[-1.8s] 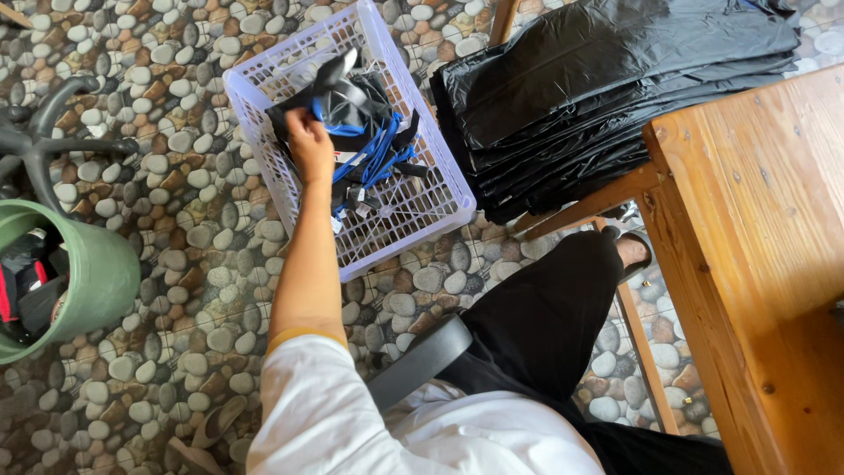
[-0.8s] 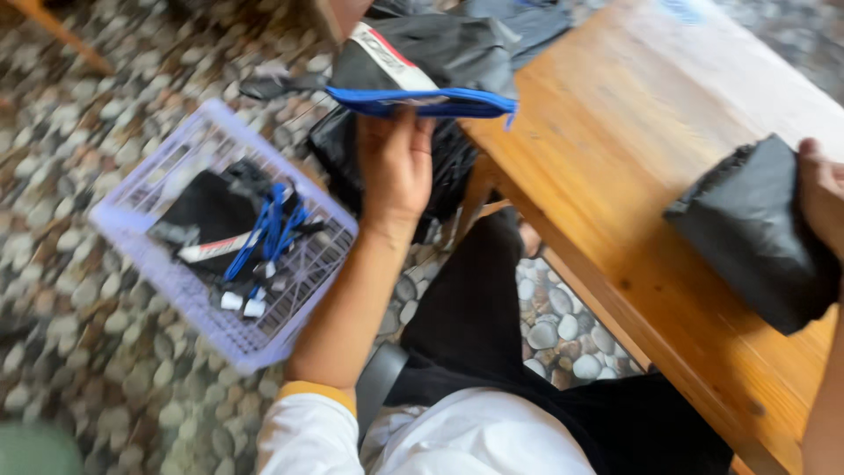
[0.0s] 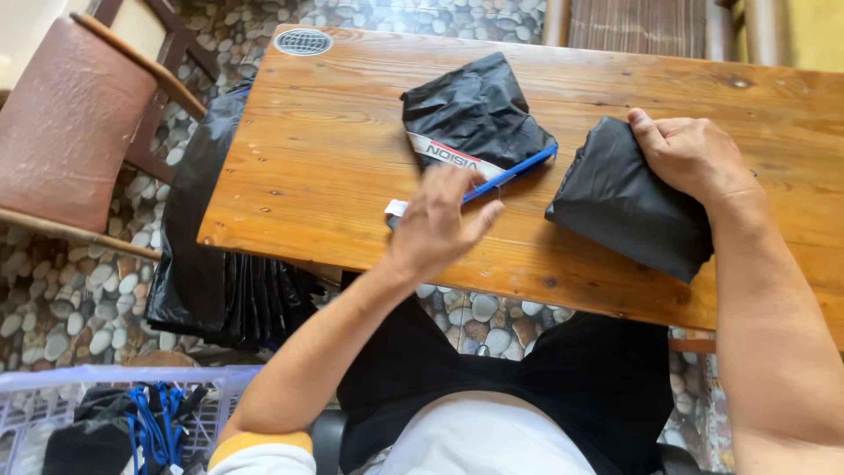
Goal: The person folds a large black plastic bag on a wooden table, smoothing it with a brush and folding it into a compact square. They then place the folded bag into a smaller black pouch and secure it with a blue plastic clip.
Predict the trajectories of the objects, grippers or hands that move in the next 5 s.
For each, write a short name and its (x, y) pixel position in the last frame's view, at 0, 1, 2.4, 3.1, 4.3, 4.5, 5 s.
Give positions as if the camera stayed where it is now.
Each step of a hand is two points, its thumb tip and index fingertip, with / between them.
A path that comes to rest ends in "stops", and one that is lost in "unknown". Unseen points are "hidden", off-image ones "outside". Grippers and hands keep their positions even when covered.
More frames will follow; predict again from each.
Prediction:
black VISION pouch with blue zipper: (475, 129) (495, 177) (478, 227) (489, 158) (466, 111) (472, 107) (565, 74)
folded black plastic bag: (629, 198) (674, 206) (629, 199) (626, 206) (611, 203) (613, 207) (642, 192)
left hand: (500, 207)/(487, 186) (570, 127)/(563, 122) (551, 163)/(541, 158) (582, 111)/(574, 115) (558, 120)/(562, 131) (580, 139)/(609, 109) (566, 146)/(508, 113)
right hand: (634, 111)/(637, 139) (724, 110)/(722, 174) (641, 118)/(662, 154) (600, 138)/(644, 156) (582, 150)/(611, 147) (582, 145)/(613, 132) (655, 115)/(667, 73)

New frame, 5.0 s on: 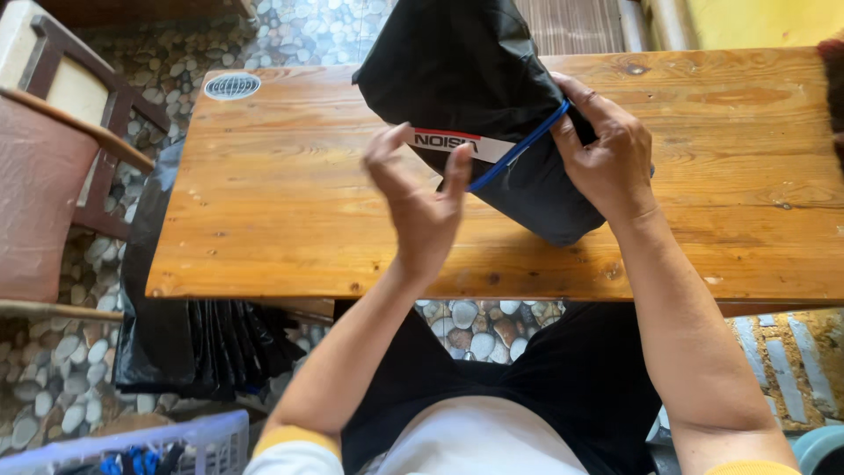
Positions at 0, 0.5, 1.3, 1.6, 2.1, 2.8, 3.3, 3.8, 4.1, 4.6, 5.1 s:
black VISION pouch with blue zipper: (459, 90) (475, 92) (442, 69) (477, 94) (474, 95) (513, 65) (503, 124) (504, 128) (498, 137) stops
folded black plastic bag: (554, 185) (543, 188) (520, 167) (539, 175) (542, 174) (601, 82) (586, 100) (589, 98) (581, 106) stops
left hand: (468, 154)/(414, 132) (507, 174)/(489, 157) (478, 158)/(452, 148) (498, 196)/(476, 164) (499, 191)/(481, 179) (533, 170)/(518, 155) (491, 102)/(472, 99) (474, 101)/(464, 92) (467, 103)/(457, 98) (473, 105)/(461, 102) (474, 104)/(464, 101)
right hand: (549, 115)/(552, 77) (572, 104)/(587, 76) (535, 179)/(543, 146) (527, 150)/(542, 124) (534, 169)/(542, 144) (561, 80)/(571, 70) (541, 115)/(553, 100) (543, 113)/(551, 102) (537, 119)/(542, 120) (538, 123)/(540, 132) (541, 125)/(538, 123)

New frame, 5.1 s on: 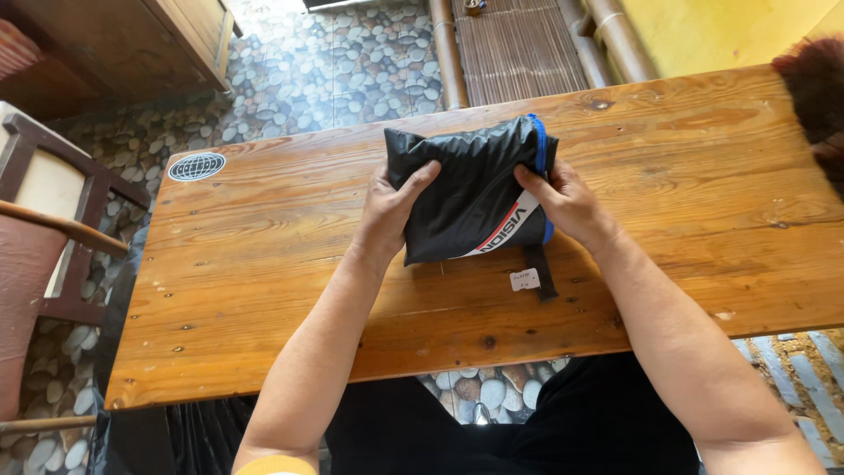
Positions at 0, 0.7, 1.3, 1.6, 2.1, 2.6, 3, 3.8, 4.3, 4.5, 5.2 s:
black VISION pouch with blue zipper: (470, 191) (476, 184) (470, 181) (472, 183) (478, 178) (484, 188) (493, 199) (474, 194) stops
left hand: (440, 160)/(430, 158) (437, 157)/(424, 160) (427, 161)/(416, 159) (432, 165)/(422, 158) (434, 161)/(422, 147) (519, 204)/(488, 124) (525, 187)/(505, 164) (513, 183)/(495, 150) (520, 187)/(505, 145) (518, 187)/(508, 140) (506, 186)/(515, 156)
right hand: (513, 172)/(510, 170) (557, 143)/(562, 127) (535, 156)/(525, 137) (530, 155)/(521, 152) (537, 151)/(527, 145) (538, 183)/(526, 168) (523, 195)/(569, 151) (528, 191)/(525, 166) (528, 187)/(517, 175) (523, 188)/(515, 181) (516, 185)/(525, 169)

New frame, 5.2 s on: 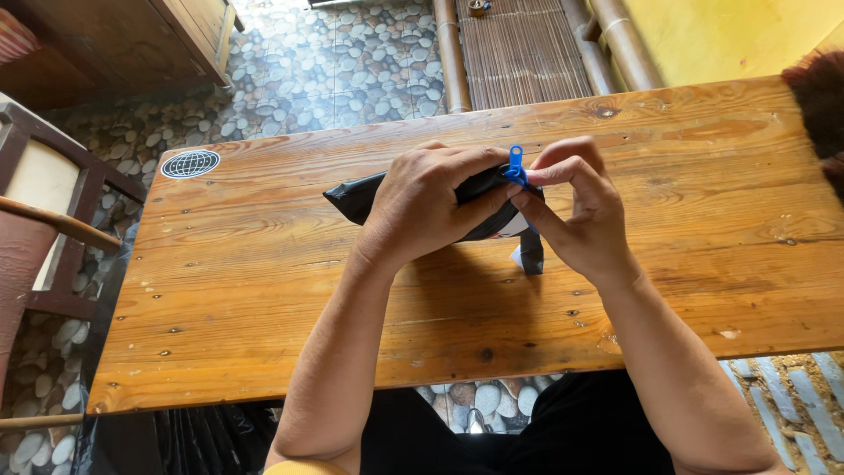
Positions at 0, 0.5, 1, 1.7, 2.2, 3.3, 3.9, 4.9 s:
left hand: (506, 194)/(516, 163) (514, 191)/(521, 157) (523, 202)/(532, 179) (528, 201)/(526, 185) (521, 188)/(524, 166) (511, 181)/(509, 145) (512, 178)/(506, 161) (512, 166)/(508, 144)
right hand: (516, 192)/(526, 176) (516, 190)/(528, 180) (546, 188)/(531, 157) (557, 184)/(560, 184) (556, 182)/(554, 173) (534, 183)/(551, 167) (527, 191)/(538, 162) (543, 152)/(546, 156)

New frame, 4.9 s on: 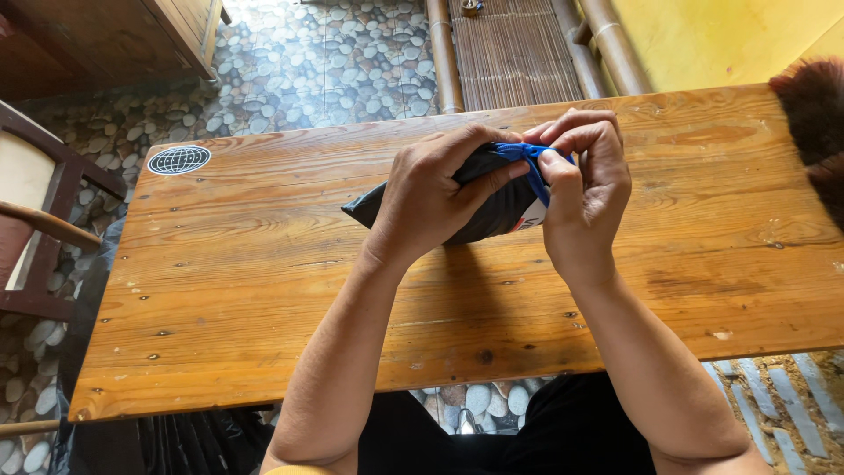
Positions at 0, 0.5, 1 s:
left hand: (522, 167)/(516, 145) (503, 148)/(496, 125) (507, 156)/(504, 127)
right hand: (551, 154)/(555, 158) (516, 171)/(521, 142) (516, 161)/(519, 151)

